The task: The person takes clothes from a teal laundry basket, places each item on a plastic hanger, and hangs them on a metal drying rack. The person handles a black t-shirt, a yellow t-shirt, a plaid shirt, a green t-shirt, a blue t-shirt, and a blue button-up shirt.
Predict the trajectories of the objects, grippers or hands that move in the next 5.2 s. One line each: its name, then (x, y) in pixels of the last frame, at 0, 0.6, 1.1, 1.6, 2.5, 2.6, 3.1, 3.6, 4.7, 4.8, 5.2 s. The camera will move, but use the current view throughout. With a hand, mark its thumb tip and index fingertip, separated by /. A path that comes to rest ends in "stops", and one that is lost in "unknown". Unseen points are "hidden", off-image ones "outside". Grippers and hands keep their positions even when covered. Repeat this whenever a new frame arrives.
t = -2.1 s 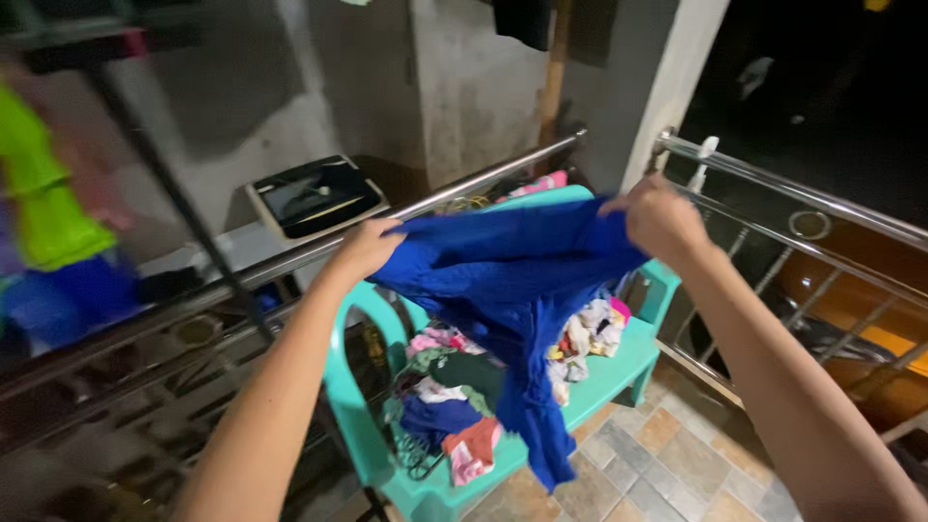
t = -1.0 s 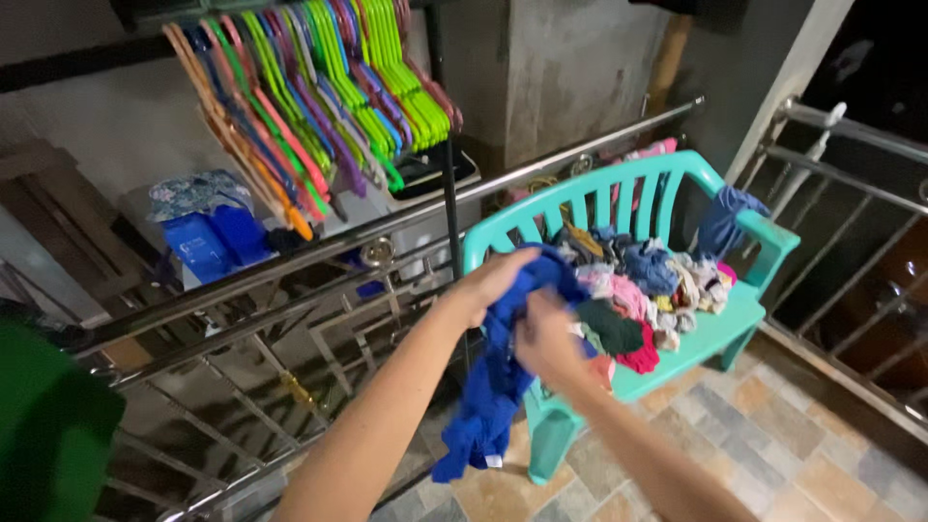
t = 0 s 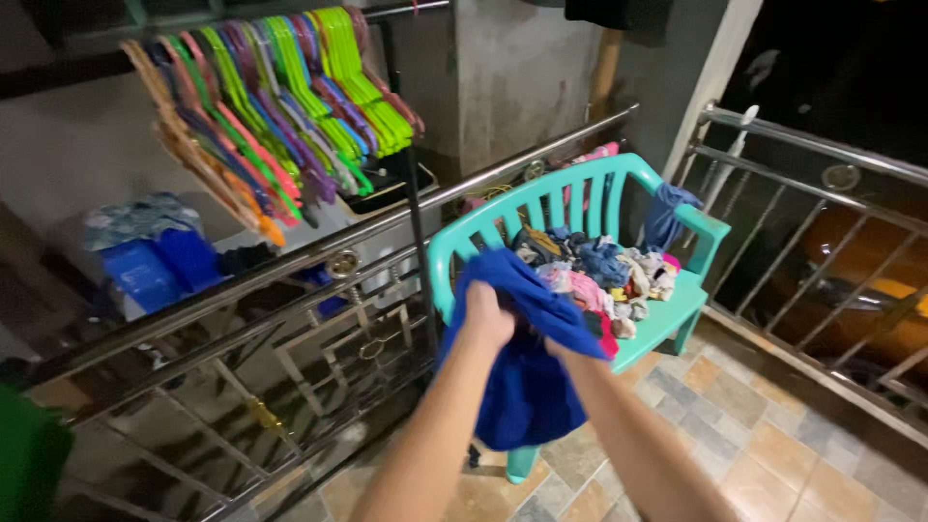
blue printed t-shirt: (525, 348) (503, 339) (558, 354) (487, 321) (432, 339) (426, 322) (452, 312) (447, 300) (539, 253) (543, 254) (568, 257)
pink plastic hanger: (397, 90) (397, 90) (397, 90) (397, 90) (397, 90) (397, 90) (391, 85) (514, 113) (567, 163) (575, 168) (620, 181)
left hand: (501, 250)/(511, 253) (451, 274)/(471, 270) (432, 273)/(455, 276) (397, 286)/(409, 283) (442, 260)/(435, 256) (443, 250)/(438, 251) (427, 234)/(418, 239) (441, 210)/(439, 210) (502, 165)/(510, 162) (498, 177)/(505, 173) (510, 174)/(510, 180)
right hand: (529, 296)/(530, 288) (542, 341)/(541, 335) (558, 289)/(559, 283) (593, 270)/(587, 266) (435, 107)/(434, 111) (400, 84)/(400, 103) (383, 105)/(380, 97) (510, 169)/(501, 178) (591, 214)/(599, 211) (602, 215)/(611, 211) (651, 216)/(647, 206)

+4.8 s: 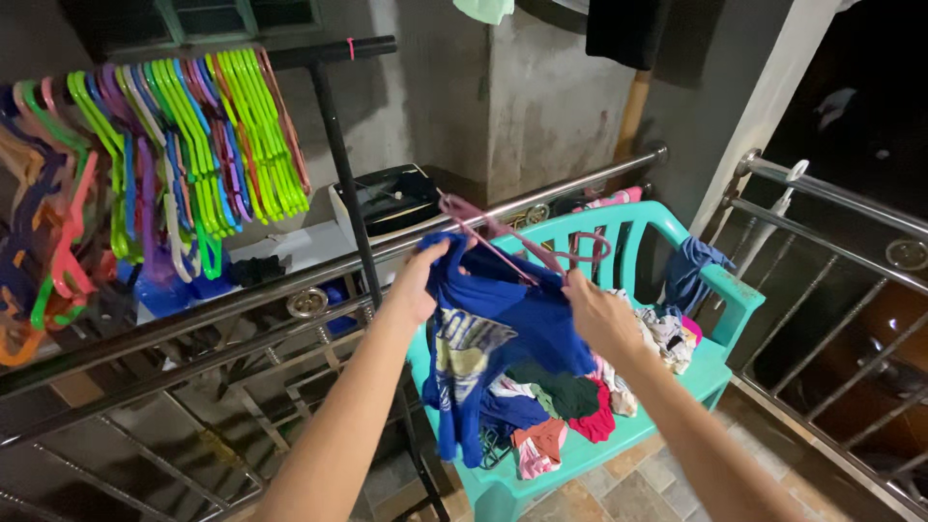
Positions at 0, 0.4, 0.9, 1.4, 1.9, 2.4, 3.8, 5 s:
blue printed t-shirt: (490, 334) (520, 339) (595, 341) (602, 359) (522, 363) (470, 361) outside (387, 505)
pink plastic hanger: (522, 246) (573, 269) (633, 238) (596, 232) (534, 252) (441, 245) (171, 465) (346, 375)
left hand: (443, 242)/(455, 236) (465, 236)/(467, 241) (440, 232)/(424, 222) (536, 259)/(525, 252) (477, 265)/(475, 252) (388, 264)/(382, 246) (175, 432)/(179, 406) (314, 369)/(312, 348)
right hand: (567, 294)/(578, 289) (623, 304)/(618, 291) (708, 268)/(686, 250) (678, 233)/(670, 217) (600, 259)/(599, 250) (602, 295)/(607, 271) (514, 408)/(515, 397) (560, 338)/(535, 331)

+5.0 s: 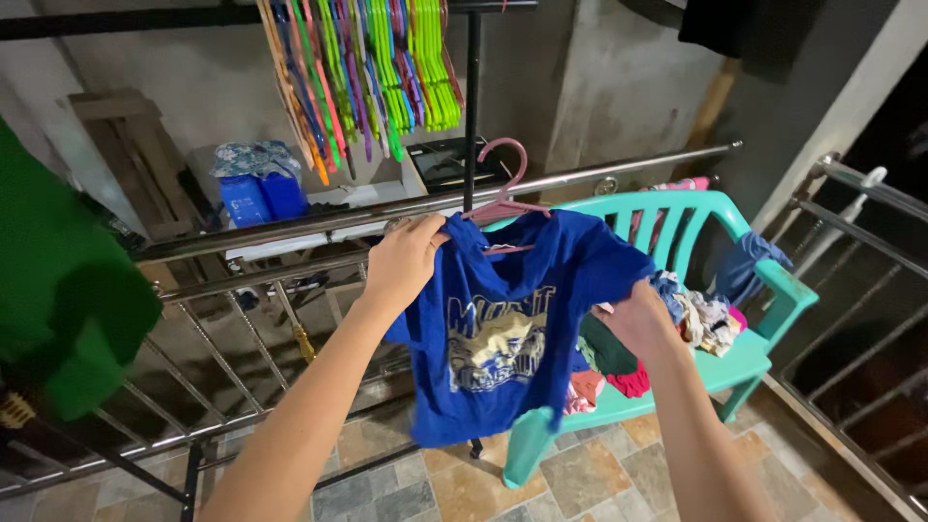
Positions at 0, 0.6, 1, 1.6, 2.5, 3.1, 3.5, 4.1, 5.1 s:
blue printed t-shirt: (496, 326) (363, 299) (129, 295) outside outside hidden hidden hidden hidden
pink plastic hanger: (500, 209) (379, 203) (171, 155) outside hidden hidden hidden hidden hidden
blue denim button-up shirt: (655, 302) (655, 302) (655, 302) (655, 302) (655, 302) (655, 302) (655, 302) (655, 302) (710, 186)
left hand: (443, 236)/(443, 222) (319, 232)/(316, 215) (118, 184)/(106, 153) outside (50, 177)/(11, 133) (556, 323)/(560, 305) (625, 336)/(627, 325) (585, 346)/(593, 323) (650, 185)/(645, 186)
right hand: (630, 263)/(607, 257) (524, 221)/(519, 199) (229, 179)/(228, 165) outside (110, 221)/(117, 195) (593, 345)/(596, 334) (696, 361)/(696, 348) (647, 354)/(638, 347) (764, 157)/(767, 144)

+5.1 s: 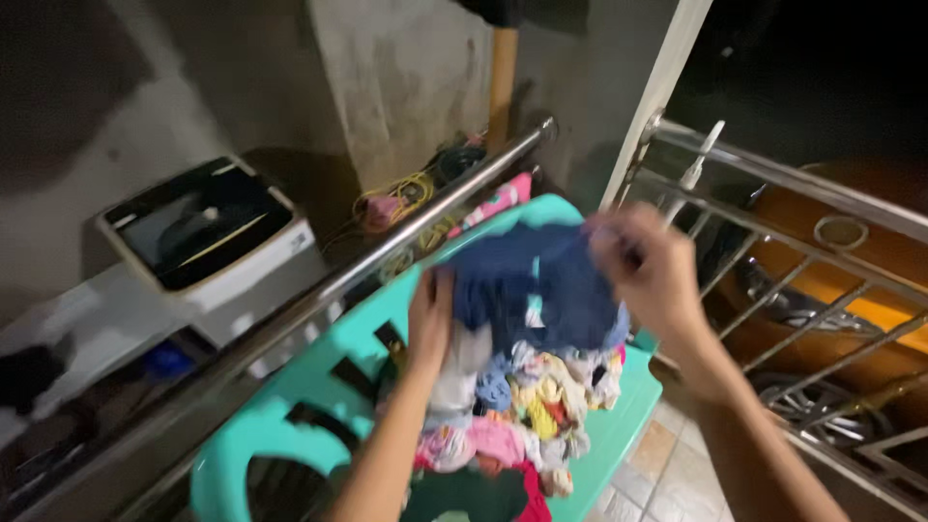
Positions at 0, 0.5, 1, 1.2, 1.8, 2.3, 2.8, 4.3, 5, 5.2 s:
blue denim button-up shirt: (529, 297) (515, 342) (432, 442) (472, 425) (496, 328) (574, 289) (547, 437) outside outside outside
left hand: (449, 280)/(446, 272) (419, 240)/(400, 229) (460, 236)/(464, 219) (453, 201)/(459, 195) (387, 241)/(389, 225) (278, 53)/(310, 73) (459, 319)/(430, 236) outside outside unknown
right hand: (594, 245)/(590, 222) (629, 214)/(607, 194) (491, 379)/(504, 337) (477, 309)/(484, 312) (707, 216)/(699, 211) (817, 89)/(796, 76) (639, 347)/(610, 294) (423, 416)/(417, 380) outside/(241, 515) outside

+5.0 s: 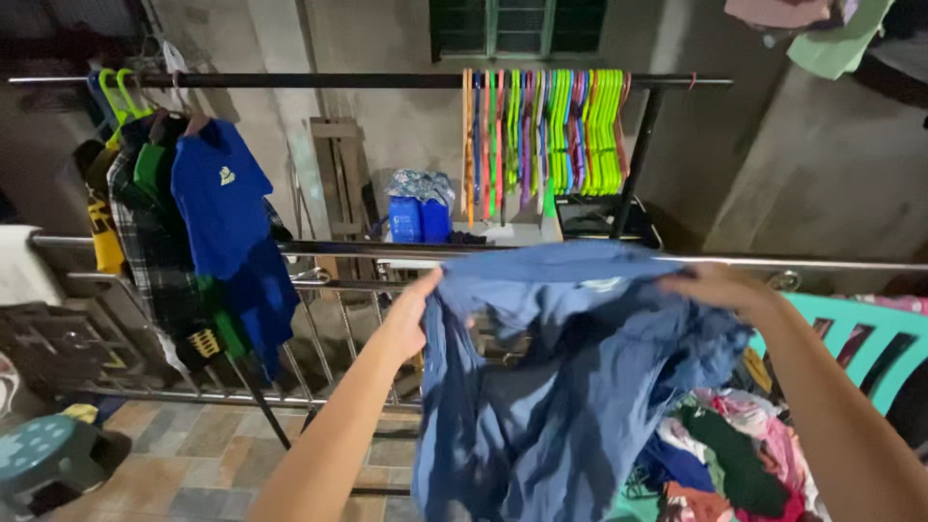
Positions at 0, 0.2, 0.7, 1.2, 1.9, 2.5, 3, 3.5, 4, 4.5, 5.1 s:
blue denim button-up shirt: (558, 377) (538, 369) (543, 327) (568, 307) (562, 303) (551, 311) (549, 325) (584, 391) (670, 410) (711, 469) (676, 430)
lime green plastic hanger: hidden hidden (613, 119) (613, 119) (623, 112) (630, 110) (636, 149) (663, 298) (783, 328) (787, 351) (741, 342)
left hand: (435, 269)/(457, 281) (389, 250)/(419, 252) (472, 291)/(487, 293) (523, 245)/(535, 255) (533, 256)/(541, 263) (535, 264)/(543, 274) (524, 266)/(539, 280) (567, 283)/(570, 293) (628, 298)/(652, 260) (717, 328)/(715, 302) (691, 315)/(697, 293)
right hand: (664, 289)/(676, 292) (650, 311)/(635, 292) (598, 179)/(606, 176) (619, 146)/(622, 146) (627, 144)/(641, 149) (633, 146)/(646, 150) (642, 204)/(652, 199) (722, 365)/(722, 356) (825, 412)/(837, 401) (859, 417)/(859, 403) (901, 451)/(905, 466)

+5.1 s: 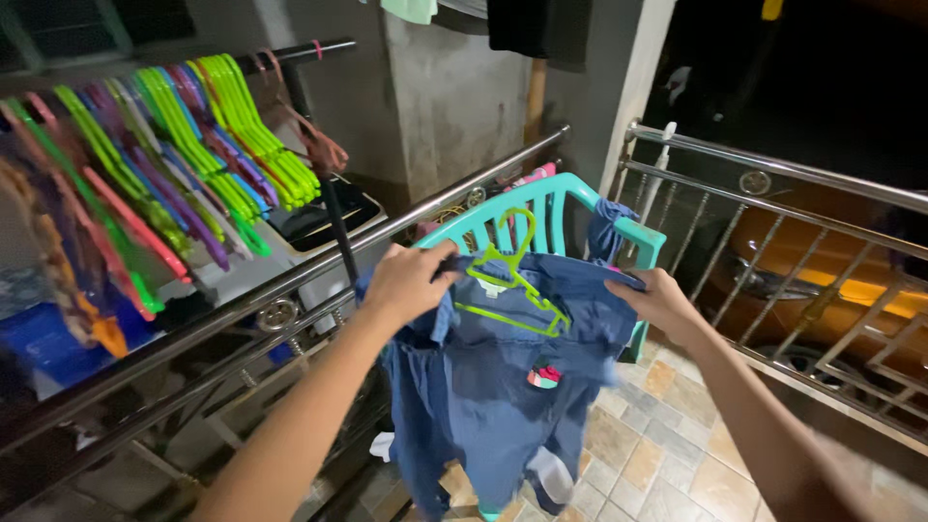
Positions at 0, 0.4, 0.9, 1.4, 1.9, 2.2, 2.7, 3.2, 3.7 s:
blue denim button-up shirt: (500, 370) (477, 359) (494, 339) (445, 359) (474, 385) (468, 396) (453, 410) (412, 467) outside
lime green plastic hanger: (505, 278) (469, 226) (470, 198) (452, 237) (449, 254) (422, 256) (420, 275) (370, 355) (215, 414)
left hand: (460, 276)/(453, 255) (439, 255)/(429, 236) (438, 228)/(417, 210) (419, 255)/(394, 235) (414, 278)/(400, 259) (391, 282)/(372, 271) (390, 317)/(382, 326) (344, 392)/(305, 361) (180, 441)/(192, 426)
right hand: (607, 285)/(611, 292) (506, 311)/(507, 291) (575, 257)/(568, 255) (548, 266)/(553, 231) (503, 229)/(496, 230) (484, 279)/(482, 247) (481, 298)/(491, 286) (440, 344)/(440, 316) (288, 398)/(291, 370)

